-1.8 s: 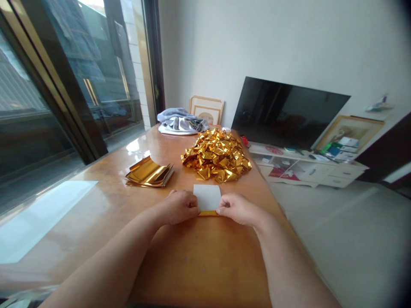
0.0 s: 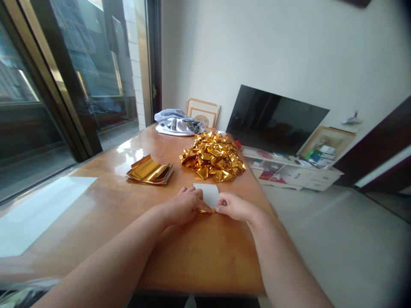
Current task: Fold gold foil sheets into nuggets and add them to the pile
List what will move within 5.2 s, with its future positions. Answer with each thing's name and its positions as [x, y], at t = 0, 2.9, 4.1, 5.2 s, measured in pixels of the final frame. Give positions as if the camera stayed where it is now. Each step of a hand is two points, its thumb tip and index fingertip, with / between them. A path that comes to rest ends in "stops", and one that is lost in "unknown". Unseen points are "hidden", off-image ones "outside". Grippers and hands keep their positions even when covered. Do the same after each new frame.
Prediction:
left hand: [199, 209]/[213, 214] [193, 211]/[202, 211] [196, 210]/[201, 208] [192, 209]/[197, 210]
right hand: [218, 211]/[220, 209] [201, 213]/[204, 211] [198, 215]/[204, 211] [218, 209]/[219, 205]

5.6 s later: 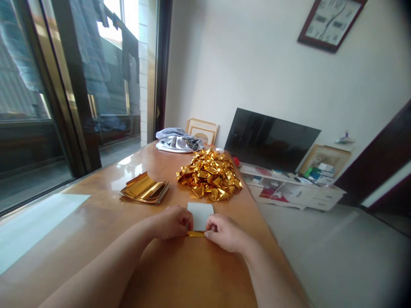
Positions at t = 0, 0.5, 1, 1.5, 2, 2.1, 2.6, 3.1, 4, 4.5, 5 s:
gold foil sheet with white backing: [200, 219] [202, 210] [202, 203] [196, 203] [202, 208] [202, 210] stops
left hand: [183, 233]/[190, 234] [191, 195]/[186, 204] [200, 209]/[196, 212] [196, 207]/[194, 206] [198, 222]/[201, 224] [200, 224]/[202, 226] [193, 224]/[195, 228] [193, 220]/[194, 224] stops
right hand: [208, 235]/[209, 234] [209, 219]/[211, 222] [210, 212]/[212, 215] [209, 212]/[210, 216] [209, 221]/[209, 218] [209, 224]/[208, 224] [212, 226]/[213, 229] [211, 222]/[212, 228] stops

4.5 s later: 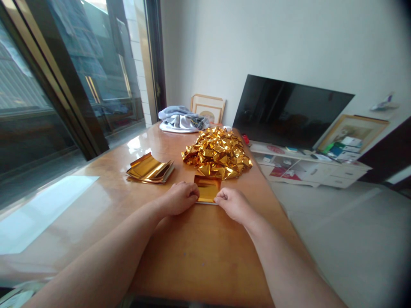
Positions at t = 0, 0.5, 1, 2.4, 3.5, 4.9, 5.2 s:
right hand: [216, 200]/[219, 203] [217, 199]/[218, 203] [216, 200]/[219, 203] [217, 199]/[219, 203] [217, 199]/[219, 202] [223, 198]/[224, 202] [230, 188]/[227, 191]

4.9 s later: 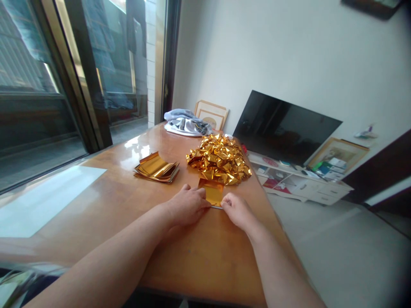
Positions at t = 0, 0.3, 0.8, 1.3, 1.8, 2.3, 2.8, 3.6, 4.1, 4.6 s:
left hand: [207, 210]/[208, 213] [206, 210]/[207, 213] [207, 210]/[213, 211] [198, 192]/[200, 194] [198, 199]/[197, 196] [199, 195]/[198, 197] [200, 195]/[194, 200] [199, 197]/[198, 197] [201, 200]/[203, 204] [200, 199]/[204, 204]
right hand: [224, 202]/[225, 206] [233, 194]/[229, 196] [219, 216]/[209, 204] [217, 218]/[213, 205] [213, 219]/[213, 205] [208, 220]/[211, 204] [207, 220]/[210, 203] [204, 222]/[209, 203] [208, 222]/[216, 206] [226, 213]/[228, 201]

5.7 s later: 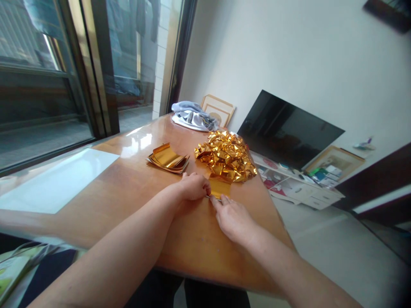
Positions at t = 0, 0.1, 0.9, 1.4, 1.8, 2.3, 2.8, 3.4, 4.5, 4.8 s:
gold foil sheet with white backing: [219, 187] [218, 187] [220, 188] [219, 187] [217, 186] [220, 188] [219, 187] [220, 189] [227, 182] [226, 184]
left hand: [206, 193]/[209, 196] [205, 193]/[209, 196] [213, 193]/[208, 194] [215, 196]/[209, 194] [214, 197]/[208, 194] [213, 196]/[208, 194] [211, 195]/[206, 194] [212, 191]/[208, 188] [217, 181]/[214, 177] [216, 185]/[217, 179]
right hand: [220, 210]/[212, 195] [219, 210]/[212, 195] [225, 207]/[216, 201] [216, 198]/[221, 201] [214, 200]/[215, 197] [228, 206]/[235, 206] [234, 195]/[236, 198] [229, 200]/[231, 203] [233, 191]/[228, 184] [233, 191]/[231, 191]

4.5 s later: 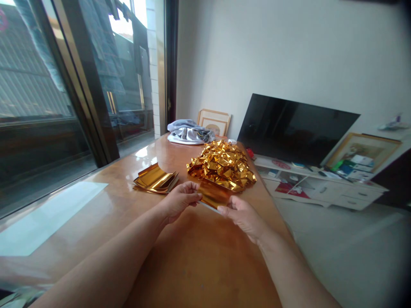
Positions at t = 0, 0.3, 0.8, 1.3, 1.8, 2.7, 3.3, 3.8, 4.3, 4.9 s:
gold foil sheet with white backing: [214, 197] [213, 200] [215, 210] [212, 219] [210, 224] [215, 206] stops
left hand: [203, 197]/[201, 193] [202, 203]/[203, 196] [205, 205]/[203, 202] [200, 208]/[203, 207] [199, 208]/[201, 213] [205, 212]/[201, 214] [203, 208]/[196, 211] [203, 208]/[203, 206] [215, 222]/[227, 223] [215, 223]/[224, 226]
right hand: [220, 207]/[217, 199] [221, 207]/[221, 207] [223, 215]/[221, 214] [227, 217]/[223, 216] [226, 217]/[220, 218] [221, 216]/[223, 221] [222, 212]/[224, 216] [221, 213]/[227, 218] stops

